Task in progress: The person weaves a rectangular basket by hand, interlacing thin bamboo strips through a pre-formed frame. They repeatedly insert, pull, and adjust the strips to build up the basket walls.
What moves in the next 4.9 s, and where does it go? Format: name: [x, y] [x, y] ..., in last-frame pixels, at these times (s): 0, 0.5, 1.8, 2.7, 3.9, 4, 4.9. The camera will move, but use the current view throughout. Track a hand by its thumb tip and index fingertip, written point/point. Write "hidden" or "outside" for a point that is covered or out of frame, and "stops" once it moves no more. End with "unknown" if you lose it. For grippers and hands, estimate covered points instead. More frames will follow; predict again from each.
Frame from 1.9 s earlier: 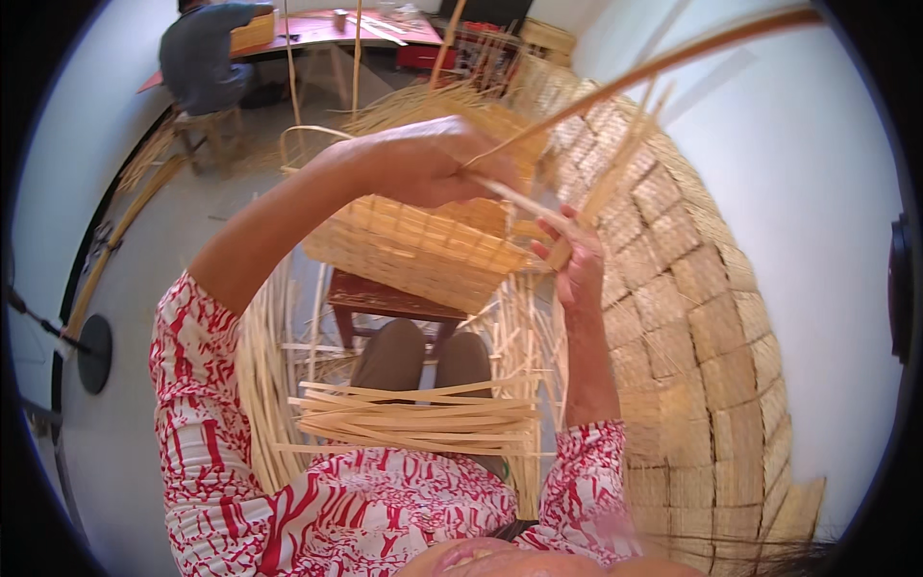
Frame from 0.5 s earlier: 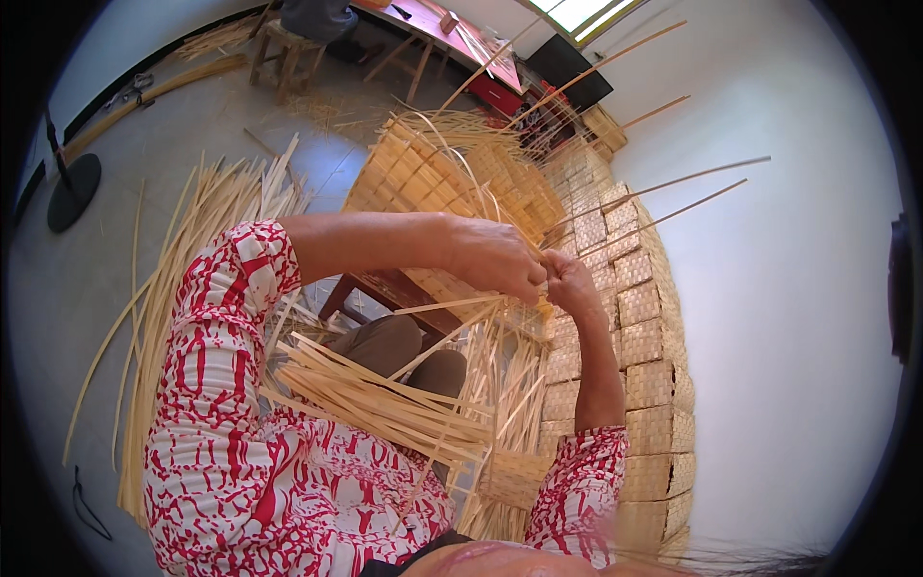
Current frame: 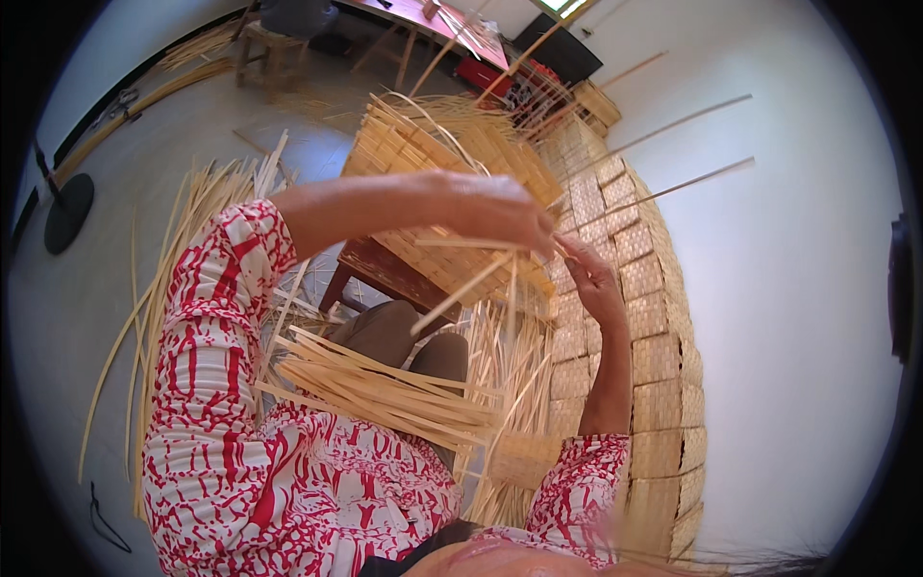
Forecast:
partly woven rectangular bamboo basket: [444, 195] [433, 214] [434, 214] [443, 217] [446, 236] stops
pair of thin bamboo strips: [469, 162] [463, 176] [482, 180] [473, 174] [476, 195] [478, 194] [489, 207]
right hand: [567, 259]/[562, 232] [569, 257]/[563, 250] [559, 265]/[554, 260] [577, 281]/[576, 275] [583, 297]/[577, 294] [583, 296]/[577, 294] [588, 290]/[584, 284]

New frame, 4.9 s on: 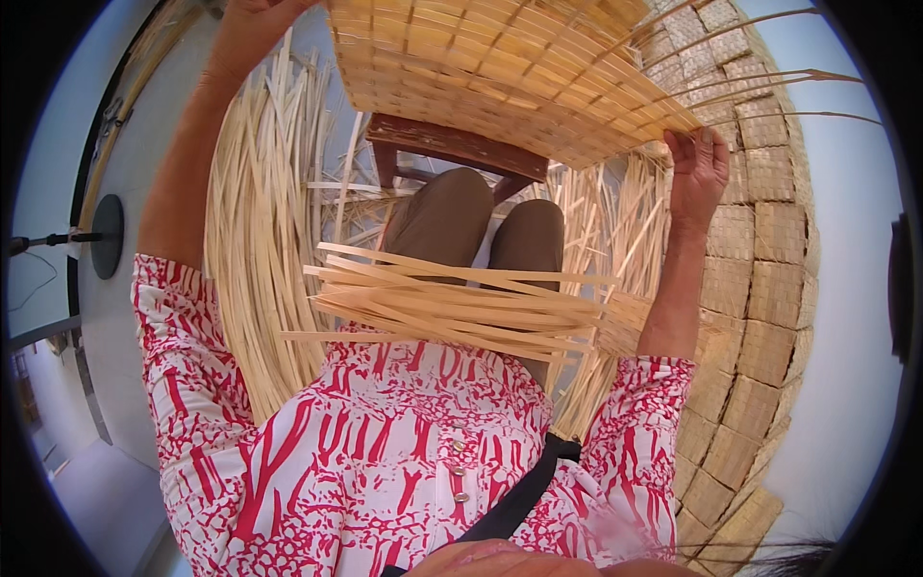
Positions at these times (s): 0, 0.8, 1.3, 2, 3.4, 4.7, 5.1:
pair of flat bamboo strips: hidden hidden [451, 265] [486, 172] [503, 163] [488, 106] [768, 204]
left hand: outside [287, 25]/[285, 9] [361, 249]/[361, 241] [392, 120]/[388, 101] [481, 126]/[487, 120] [494, 107]/[504, 102] outside
right hand: [708, 137]/[701, 128] [696, 161]/[700, 150] [510, 278]/[514, 269] [543, 236]/[544, 238] [534, 197]/[524, 203] [552, 188]/[535, 185] [730, 210]/[726, 196]

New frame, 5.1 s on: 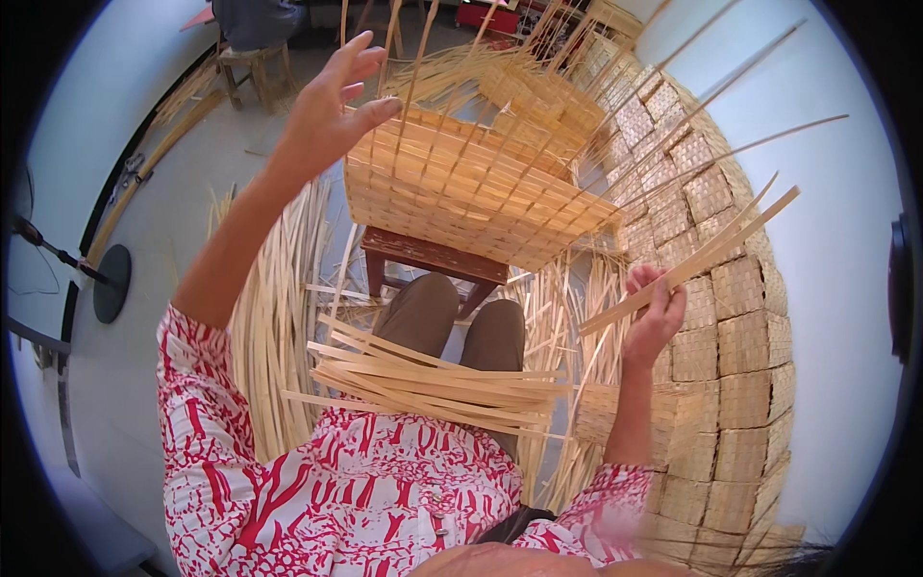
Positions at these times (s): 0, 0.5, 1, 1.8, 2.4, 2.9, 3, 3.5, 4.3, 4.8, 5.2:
partly woven rectangular bamboo basket: [473, 195] [458, 195] [440, 191] [441, 190] [426, 175] [430, 165] [428, 169] [428, 163] [452, 169] stops
pair of flat bamboo strips: [695, 264] [646, 198] [617, 195] [612, 191] [518, 77] [431, 100] [431, 104] [429, 110] [467, 120] [475, 116] [456, 117]
left hand: [397, 98]/[374, 41] [444, 58]/[453, 25] [495, 69]/[501, 40] [606, 150]/[598, 134] [528, 237]/[539, 221] [531, 261]/[542, 246] [532, 263]/[541, 250] [526, 240]/[533, 230] [306, 11]/outside [389, 82]/[389, 78] [385, 92]/[387, 90]
right hand: [661, 280]/[657, 270] [625, 210]/[623, 204] [603, 204]/[597, 198] [595, 204]/[588, 200] [598, 195]/[582, 186] [513, 136]/[509, 136] [513, 136]/[512, 136] [501, 134]/[482, 121] [604, 194]/[597, 179] [610, 192]/[600, 188] [611, 192]/[603, 191]

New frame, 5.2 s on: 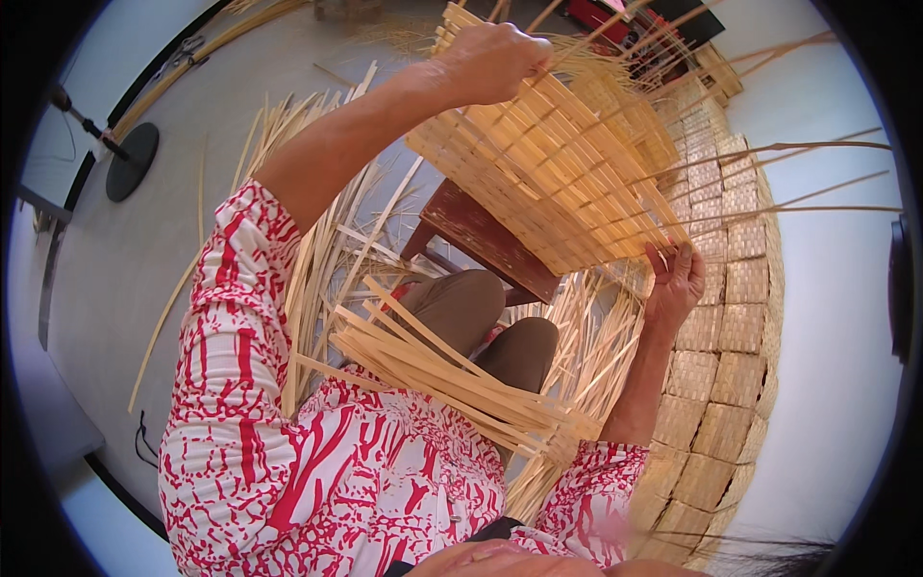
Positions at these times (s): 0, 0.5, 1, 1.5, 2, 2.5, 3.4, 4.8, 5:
partly woven rectangular bamboo basket: [545, 166] [558, 176] [571, 198] [568, 207] [568, 181] [553, 187] [573, 210] [565, 182] [565, 190]
pair of flat bamboo strips: [584, 123] [601, 145] [616, 166] [616, 171] [603, 134] [591, 134] hidden [593, 134] [596, 139]
left hand: [529, 67]/[531, 66] [537, 91]/[532, 85] [589, 132]/[599, 125] [578, 126]/[573, 118] [571, 119]/[586, 102] [558, 101]/[549, 93] [568, 125]/[580, 125] [628, 144]/[640, 135] [631, 146]/[621, 140]
right hand: [686, 250]/[679, 246] [695, 262]/[691, 258] [694, 271]/[694, 266] [699, 275]/[697, 269] [697, 269]/[702, 261] [643, 230]/[654, 201] [632, 107]/[623, 111] [691, 228]/[687, 216] [689, 228]/[687, 223]

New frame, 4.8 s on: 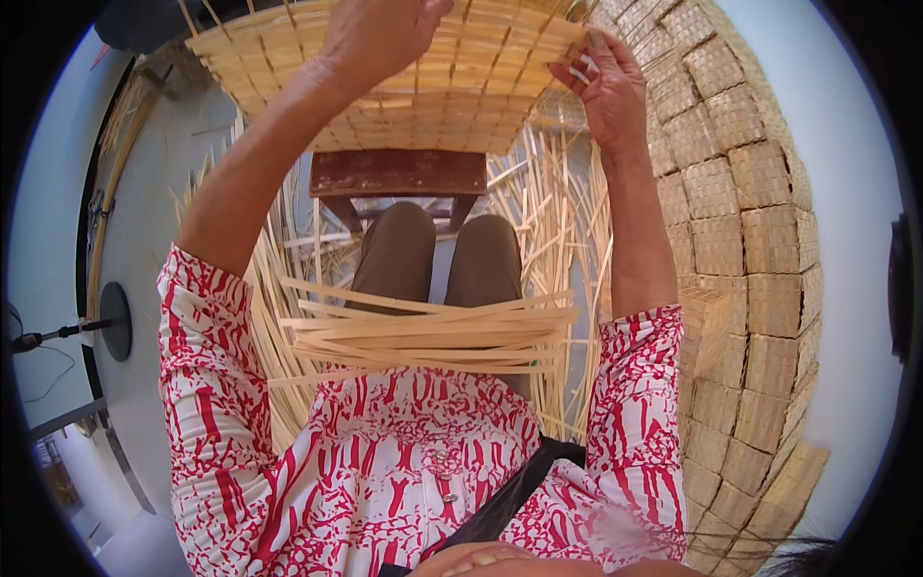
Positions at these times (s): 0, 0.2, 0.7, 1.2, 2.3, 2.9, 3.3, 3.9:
partly woven rectangular bamboo basket: [397, 84] [402, 90] [427, 86] [426, 92] [431, 82] stops
pair of flat bamboo strips: [404, 17] [413, 18] [435, 20] [436, 21] hidden hidden hidden hidden
pair of flat bamboo strips: hidden hidden hidden hidden [415, 294] [452, 283] [449, 267] [453, 269]
left hand: outside outside/[428, 0] [463, 28]/[455, 22] [351, 11]/[350, 0] [350, 231]/[352, 216] [350, 268]/[348, 266] [353, 263]/[352, 259] [354, 252]/[353, 253]
right hand: [600, 41]/[588, 31] [597, 42]/[590, 37] [623, 75]/[617, 67] [630, 83]/[617, 83] [587, 199]/[580, 192] [552, 292]/[554, 291] [557, 277]/[563, 278] [567, 273]/[568, 273]

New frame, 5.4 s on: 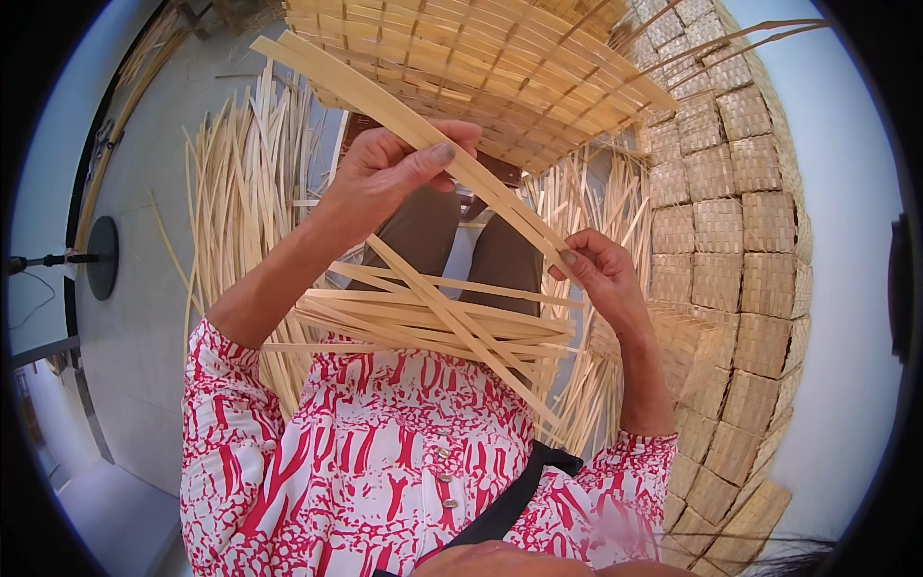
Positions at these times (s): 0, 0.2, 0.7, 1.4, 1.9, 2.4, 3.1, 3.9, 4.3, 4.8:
partly woven rectangular bamboo basket: [483, 75] [483, 75] [483, 75] [483, 75] [483, 75] [453, 67] [471, 66] [464, 71] [462, 76] [476, 69]
pair of flat bamboo strips: [440, 147] [465, 150] [474, 148] [457, 131] [798, 240] [754, 100] [769, 111] [769, 106] [777, 109] [761, 86]
left hand: [446, 146]/[472, 135] [447, 129]/[467, 126] [432, 105]/[447, 98] [469, 137]/[500, 144] outside unknown
right hand: [567, 251]/[560, 254] [567, 259]/[556, 263] [562, 247]/[548, 247] [592, 263]/[582, 260] [696, 263]/[693, 253] [686, 127]/[679, 110] [682, 123]/[681, 112] [674, 117]/[670, 109] [668, 122]/[664, 110] [683, 107]/[671, 93]

